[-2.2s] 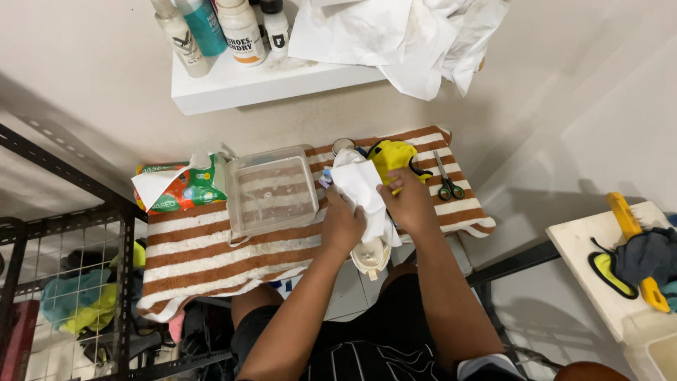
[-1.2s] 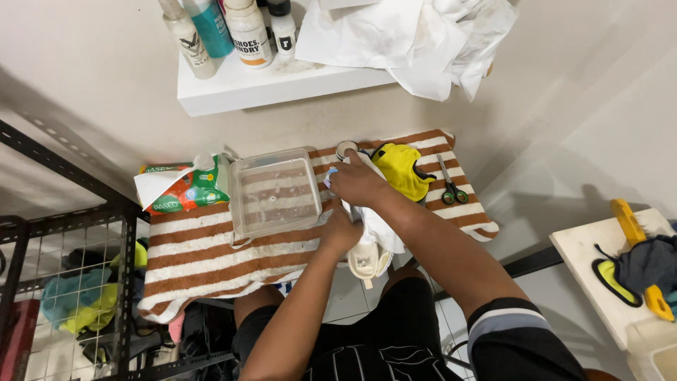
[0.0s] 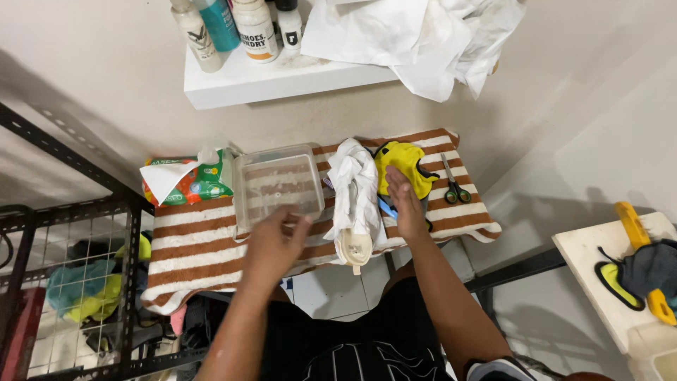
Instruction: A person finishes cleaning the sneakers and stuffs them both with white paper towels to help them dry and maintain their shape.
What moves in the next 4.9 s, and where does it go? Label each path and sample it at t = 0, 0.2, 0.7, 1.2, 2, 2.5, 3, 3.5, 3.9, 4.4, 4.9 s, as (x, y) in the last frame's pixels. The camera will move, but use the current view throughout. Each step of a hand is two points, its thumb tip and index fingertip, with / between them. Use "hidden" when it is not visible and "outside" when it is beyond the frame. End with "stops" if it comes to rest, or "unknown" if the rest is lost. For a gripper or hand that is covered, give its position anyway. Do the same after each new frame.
white paper towel: (166, 178) (184, 175) (235, 167) (364, 313) (348, 296) (355, 237) (352, 236) (351, 232) (364, 214) (361, 220) (361, 212)
left hand: (314, 226)/(302, 219) (220, 191)/(190, 159) (236, 179)/(235, 194) (327, 277)/(337, 264) (317, 300)/(315, 298) (326, 228)/(332, 218) (337, 230)/(342, 230) (342, 236)/(346, 227) (350, 207)/(363, 188) (347, 205)/(355, 195) (350, 209)/(351, 199)
right hand: (409, 189)/(394, 173) (419, 194)/(394, 178) (415, 201)/(382, 193) (402, 345)/(362, 277) (387, 291)/(376, 283) (386, 213)/(378, 203) (372, 209)/(378, 211) (356, 232)/(355, 223) (370, 220)/(385, 217) (366, 227)/(377, 212) (371, 216)/(388, 203)

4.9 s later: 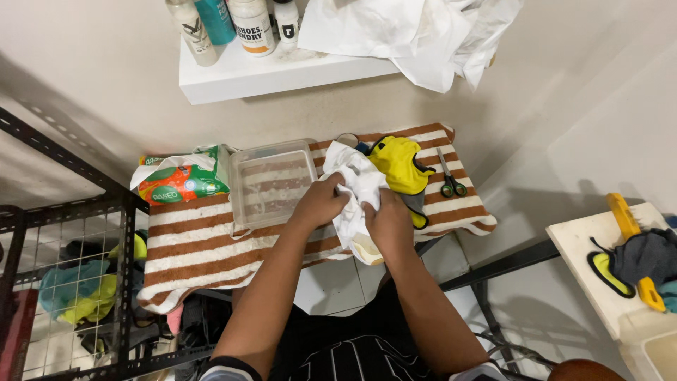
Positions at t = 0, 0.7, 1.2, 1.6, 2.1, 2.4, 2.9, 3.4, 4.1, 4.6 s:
cream sneaker wrapped in paper towels: (357, 201) (352, 200) (339, 192) (340, 183) (340, 183) (340, 183) (340, 183) (340, 183) (340, 183) (353, 189)
white paper towel: (164, 165) (164, 165) (164, 165) (164, 165) (176, 158) (229, 146) (368, 220) (360, 237) (352, 221) (353, 222)
left hand: (346, 201)/(346, 193) (357, 225)/(344, 211) (337, 210)/(330, 210) (235, 196)/(231, 193) (164, 171)/(160, 158) (231, 161)/(229, 157) (334, 199)/(339, 210) (320, 224)/(326, 220) (325, 216)/(323, 231) (324, 224)/(324, 223)
right hand: (367, 209)/(383, 196) (381, 196)/(387, 184) (371, 200)/(368, 185) (409, 205)/(392, 196) (423, 204)/(401, 199) (416, 219)/(392, 206) (382, 230)/(386, 216) (396, 208)/(395, 213) (376, 193)/(383, 208) (367, 194)/(373, 195)

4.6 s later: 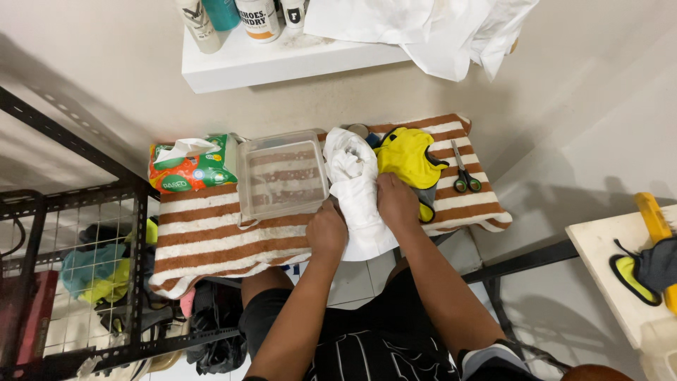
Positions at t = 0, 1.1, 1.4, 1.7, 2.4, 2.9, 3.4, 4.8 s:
cream sneaker wrapped in paper towels: (357, 190) (421, 148) (415, 156) (366, 183) (358, 232) (363, 212) (357, 220) (396, 182)
white paper towel: (362, 217) (421, 176) (400, 194) (360, 215) (362, 256) (363, 247) (359, 250) (395, 206)
yellow and grey cloth: (409, 161) (409, 161) (409, 161) (409, 161) (429, 125) (438, 137) stops
blue and purple toothbrushes: (394, 200) (394, 200) (394, 200) (394, 200) (394, 200) (389, 173) (383, 141) (414, 149)
left hand: (332, 218)/(333, 217) (404, 186)/(410, 173) (398, 185)/(384, 183) (360, 199)/(340, 196) (365, 246)/(349, 235) (353, 234)/(337, 215) (353, 239)/(339, 220) (386, 179)/(373, 182)
right hand: (378, 189)/(384, 189) (405, 176)/(450, 145) (386, 192)/(423, 158) (405, 182)/(397, 164) (429, 151)/(431, 125) (377, 194)/(386, 174) (386, 182)/(381, 165) (434, 173)/(429, 168)

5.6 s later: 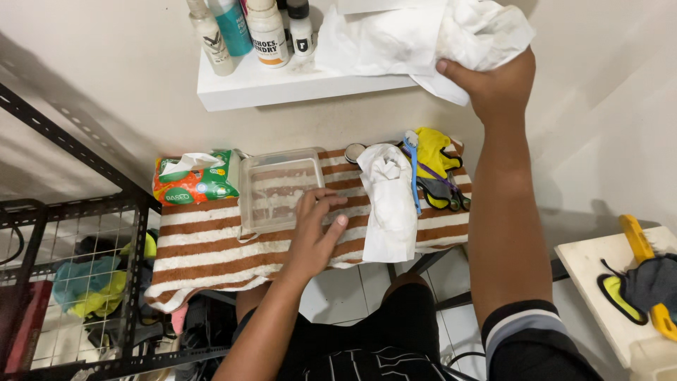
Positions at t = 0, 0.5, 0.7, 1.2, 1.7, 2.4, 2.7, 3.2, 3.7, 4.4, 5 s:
sneaker wrapped in white paper towels: (428, 40) (430, 174) (397, 211) (355, 197) (349, 193) (350, 199) stops
left hand: (344, 222)/(348, 206) (381, 242)/(376, 161) (367, 283)/(352, 206) (364, 253)/(318, 218) (360, 249)/(320, 223) (366, 256)/(332, 225) (360, 260)/(331, 226) (357, 257)/(327, 237) (356, 258)/(332, 240) (324, 255)/(342, 286) (353, 232)/(353, 254)
right hand: (442, 69)/(484, 30) (463, 148)/(465, 136) (446, 179)/(426, 166) (395, 210)/(405, 192) (342, 232)/(373, 205) (355, 222)/(375, 200) (354, 224)/(371, 204) (416, 224)/(417, 223) (422, 228)/(417, 227) (430, 248)/(407, 281) (381, 219)/(371, 236)

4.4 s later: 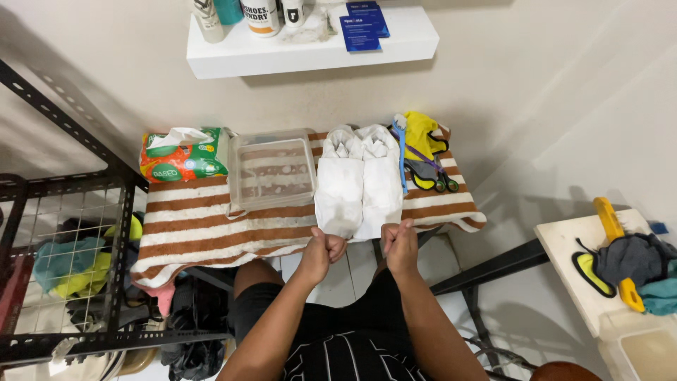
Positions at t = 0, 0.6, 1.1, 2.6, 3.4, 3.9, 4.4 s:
left hand: (311, 231)/(329, 262) (341, 210)/(340, 231) (327, 199)/(342, 229) (349, 174)/(325, 172) (336, 214)/(324, 207) (338, 214)/(328, 212) (315, 209)/(322, 236)
right hand: (414, 224)/(392, 257) (368, 197)/(358, 214) (380, 190)/(362, 215) (366, 174)/(367, 170) (387, 179)/(388, 176) (381, 188)/(384, 180) (387, 189)/(385, 183)

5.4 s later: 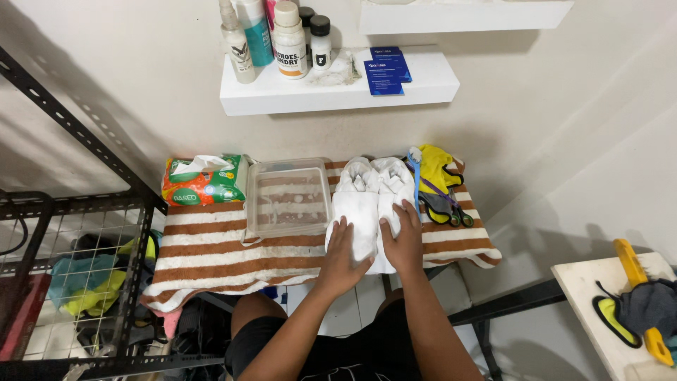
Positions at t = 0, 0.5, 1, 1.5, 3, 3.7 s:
left hand: (373, 264)/(352, 232) (369, 263)/(336, 230) stops

